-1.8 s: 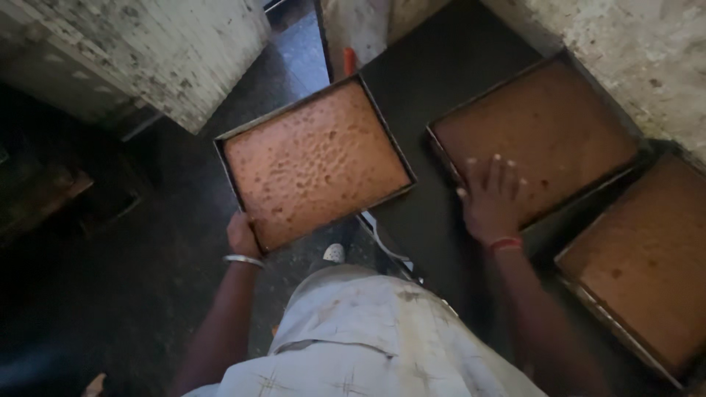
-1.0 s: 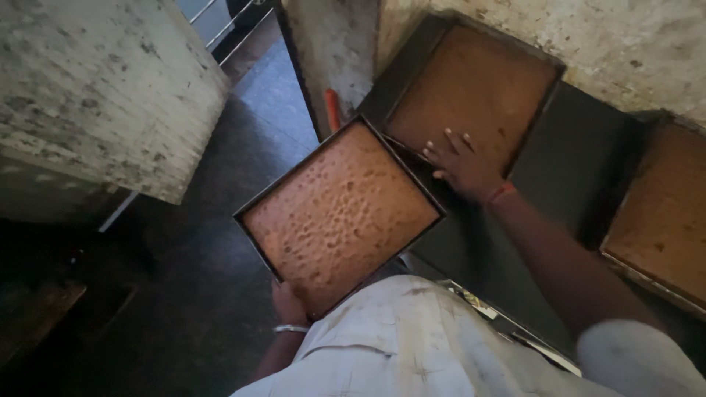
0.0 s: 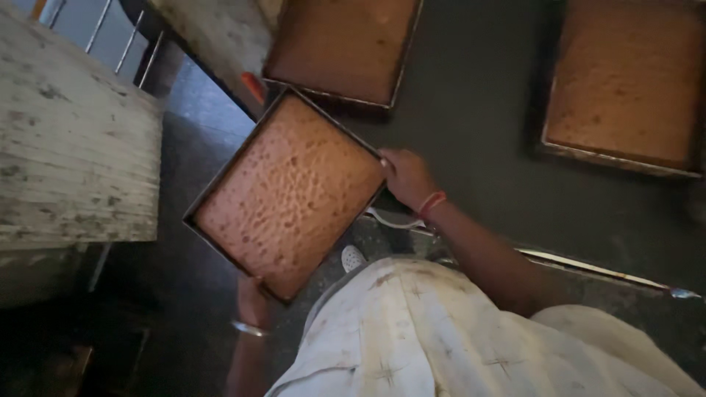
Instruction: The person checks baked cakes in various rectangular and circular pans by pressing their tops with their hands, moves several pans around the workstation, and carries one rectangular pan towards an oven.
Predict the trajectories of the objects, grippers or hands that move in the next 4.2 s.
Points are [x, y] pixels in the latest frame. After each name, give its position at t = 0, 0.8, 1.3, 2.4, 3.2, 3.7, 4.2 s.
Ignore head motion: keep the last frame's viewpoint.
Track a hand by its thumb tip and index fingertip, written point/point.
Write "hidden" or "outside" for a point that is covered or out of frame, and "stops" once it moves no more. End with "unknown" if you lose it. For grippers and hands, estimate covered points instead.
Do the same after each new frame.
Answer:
rectangular pan with pitted golden cake: [289, 194] [430, 191] [427, 198] [444, 228] [445, 183] stops
rectangular pan with brown cake: [629, 79] [629, 79] [601, 70] [413, 105] [462, 85] outside [284, 21]
left hand: [264, 274]/[262, 258] [350, 207]/[325, 184] [330, 191]/[317, 173] [364, 194]/[354, 171] [388, 135]/[388, 118] [308, 122]/[301, 99] [185, 141]/[171, 124]
right hand: [386, 164]/[382, 154] [546, 228]/[547, 220] [559, 168]/[583, 149] [382, 171]/[388, 169] [499, 147]/[496, 130] [398, 92]/[474, 67] [315, 112]/[337, 53]

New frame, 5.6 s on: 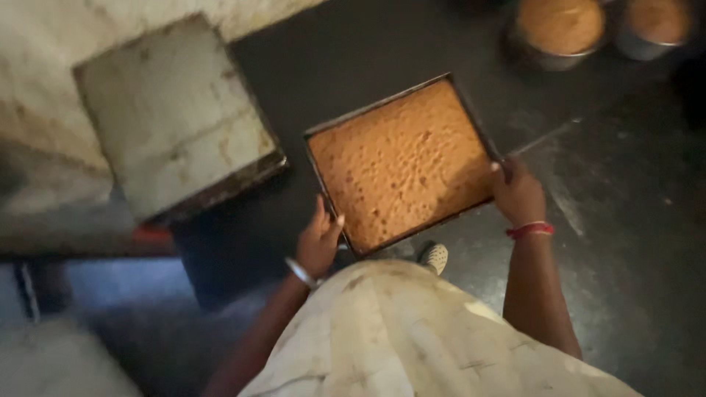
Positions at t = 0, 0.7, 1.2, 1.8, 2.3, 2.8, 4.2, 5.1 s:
rectangular pan with pitted golden cake: [402, 165] [393, 178] [419, 179] [425, 131] [392, 132] stops
round tin with golden cake: [559, 24] [559, 24] [559, 24] [559, 24] [579, 38] [573, 54] [467, 208] [72, 83]
left hand: [342, 218]/[318, 197] [315, 208]/[306, 205] [343, 173]/[328, 166] [375, 171]/[346, 154] [356, 178]/[324, 180] [358, 184]/[333, 179] [223, 233]/[188, 218] [210, 233]/[186, 224]
right hand: [494, 167]/[505, 159] [489, 173]/[492, 193] [509, 229]/[496, 236] [558, 121]/[568, 99] [613, 57]/[616, 46] [606, 82]/[608, 62] [423, 160]/[411, 153] [202, 180]/[201, 185]

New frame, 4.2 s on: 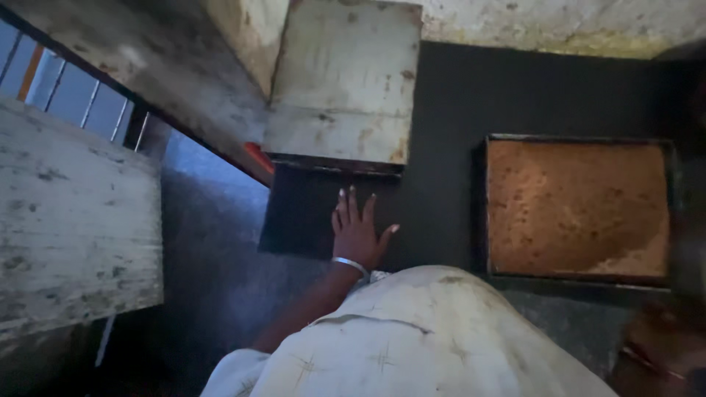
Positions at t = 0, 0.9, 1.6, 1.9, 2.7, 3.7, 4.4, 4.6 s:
round tin with golden cake: [667, 347] [335, 28] stops
round tin with dark cracked cake: outside outside outside outside outside outside [306, 140] [313, 137]
left hand: [395, 227]/[370, 195] [386, 220]/[363, 199] [416, 212]/[401, 194] [423, 205]/[395, 192] [437, 214]/[407, 198] [461, 234]/[426, 218] [329, 174]/[278, 175] [335, 170]/[284, 173]
right hand: [648, 277]/[625, 258] [436, 182]/[426, 183] outside outside outside [650, 204]/[633, 198] [415, 224]/[394, 196] [489, 239]/[477, 217]

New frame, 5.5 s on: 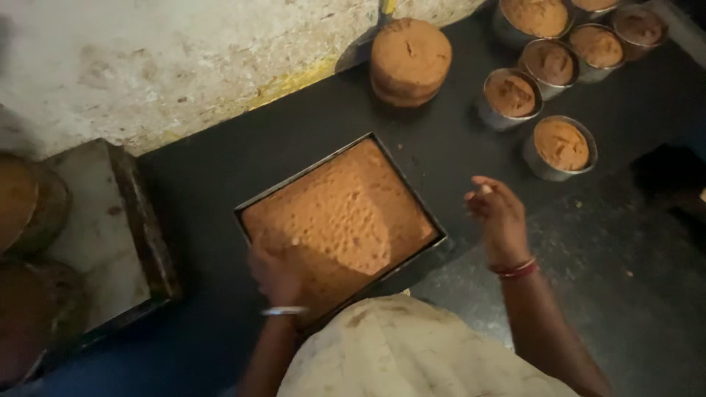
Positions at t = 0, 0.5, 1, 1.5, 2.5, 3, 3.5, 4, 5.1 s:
round tin with golden cake: [534, 15] [534, 15] hidden hidden [94, 195] [18, 222] stops
round tin with golden cake: [596, 3] [596, 3] [596, 3] [596, 3] [596, 3] [596, 3] [596, 3] [596, 3] outside
left hand: [297, 245]/[263, 231] [269, 278]/[237, 288] [248, 341]/[222, 370] [248, 330]/[220, 347] outside [123, 373]/[86, 362] [266, 297]/[248, 269] [359, 261]/[342, 236] [378, 230]/[374, 235]
right hand: [488, 187]/[474, 181] [521, 60]/[526, 42] unknown

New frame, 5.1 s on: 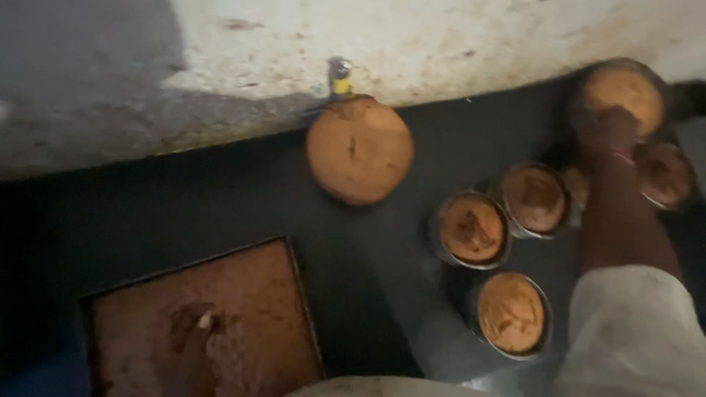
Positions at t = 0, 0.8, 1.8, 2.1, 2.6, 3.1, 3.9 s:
round tin with golden cake: [621, 99] [362, 214] outside outside outside outside outside
left hand: [211, 308]/[208, 309] [209, 310]/[217, 289] outside outside outside outside [78, 396]/[36, 355]
right hand: [576, 110]/[597, 122] [382, 221]/[387, 221] outside outside outside outside [316, 337]/[328, 325]

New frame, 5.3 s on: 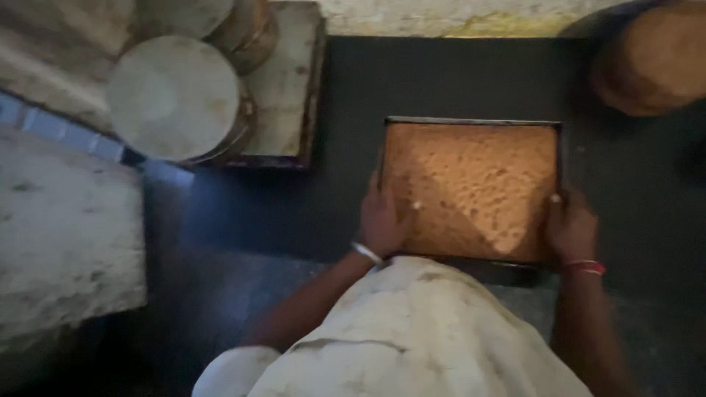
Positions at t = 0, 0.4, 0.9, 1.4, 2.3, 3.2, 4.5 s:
rectangular pan with pitted golden cake: [472, 193] [465, 188] [457, 199] [457, 199] [457, 199] [457, 199] [519, 278]
stack of round cakes: [656, 61] [656, 61] [665, 64] [593, 53] [241, 96] [129, 75] hidden
left hand: [415, 207]/[388, 167] [407, 204]/[389, 173] [400, 202]/[373, 174] [397, 196]/[374, 182] [211, 190]/[174, 171] [310, 203]/[288, 169] [444, 258]/[458, 255]
right hand: [556, 196]/[562, 185] [549, 192]/[560, 180] outside/[699, 41] [554, 98]/[537, 59] [256, 153]/[260, 70] [521, 227]/[534, 214] [617, 291]/[625, 292]

